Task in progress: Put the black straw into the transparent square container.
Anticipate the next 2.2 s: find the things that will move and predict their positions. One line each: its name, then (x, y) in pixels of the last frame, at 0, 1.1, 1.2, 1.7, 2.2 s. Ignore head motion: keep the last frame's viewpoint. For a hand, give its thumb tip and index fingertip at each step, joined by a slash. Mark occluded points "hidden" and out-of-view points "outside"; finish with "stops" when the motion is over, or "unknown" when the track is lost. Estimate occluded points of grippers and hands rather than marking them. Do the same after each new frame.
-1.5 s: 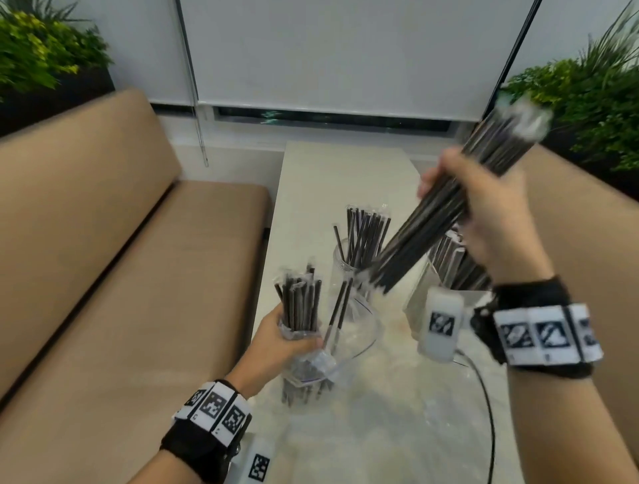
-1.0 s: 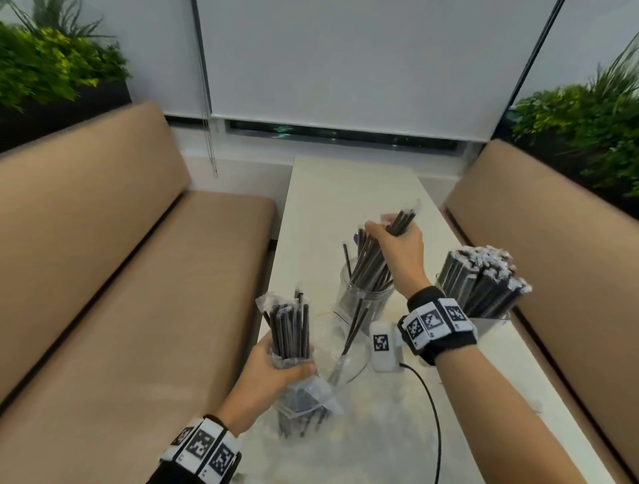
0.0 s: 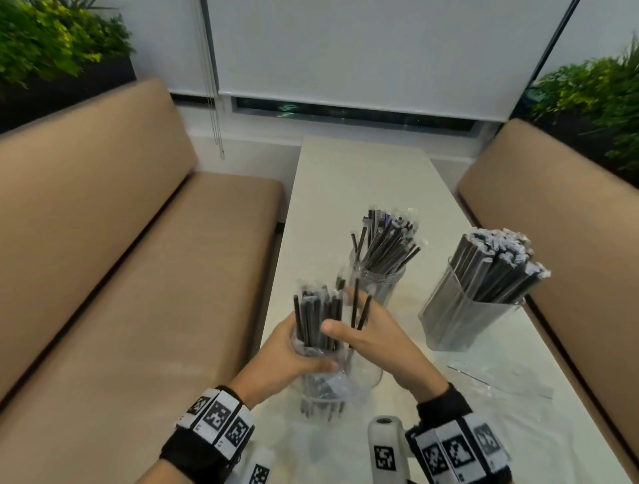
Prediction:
handful of black straws: hidden (504, 145) (470, 149) (386, 246) hidden
bundle of wrapped black straws: (319, 344) (307, 342) (309, 343) (301, 339) (370, 285)
clear plastic straw bag: (334, 379) (341, 345) (343, 344) (333, 342) (355, 351)
left hand: (339, 364)/(332, 318) (337, 352)/(332, 313) (338, 353)/(334, 313) (329, 348)/(324, 307) (366, 362)/(364, 309)
right hand: (316, 326)/(324, 296) (534, 79)/(549, 74) (477, 102)/(491, 91) (384, 208)/(428, 176) (348, 248)/(343, 270)

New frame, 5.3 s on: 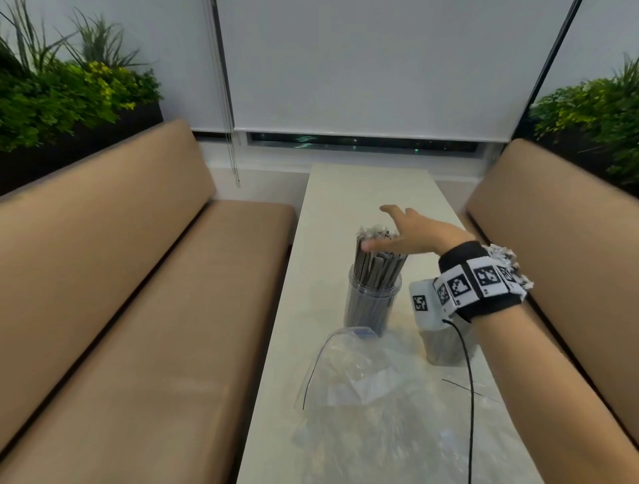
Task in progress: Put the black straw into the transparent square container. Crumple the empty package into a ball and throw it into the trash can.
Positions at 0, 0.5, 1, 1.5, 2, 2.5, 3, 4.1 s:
clear plastic straw bag: (354, 394) (354, 394) (354, 394) (354, 394) (354, 394) (462, 417) (359, 380) (405, 389)
empty clear plastic bag: (474, 424) (474, 424) (474, 424) (630, 480) hidden hidden hidden hidden

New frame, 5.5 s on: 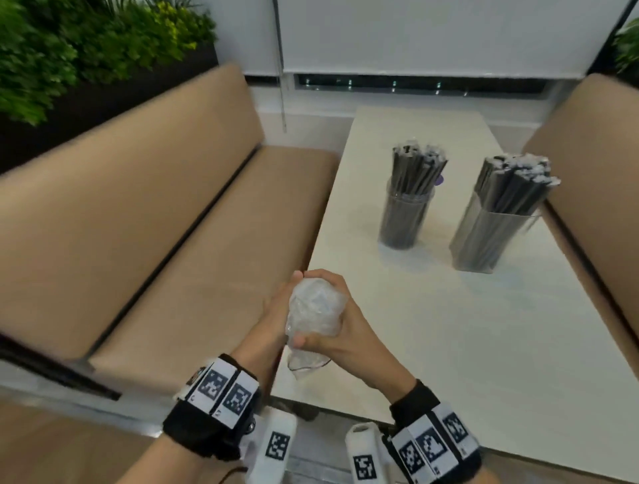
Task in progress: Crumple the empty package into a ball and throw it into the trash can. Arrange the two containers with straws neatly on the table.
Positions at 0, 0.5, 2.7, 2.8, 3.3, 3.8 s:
round clear straw container: (404, 216) (404, 216) (404, 216) (404, 216) (398, 217) (402, 193)
square clear straw container: (487, 236) (487, 236) (487, 236) (487, 236) (475, 250) (463, 214)

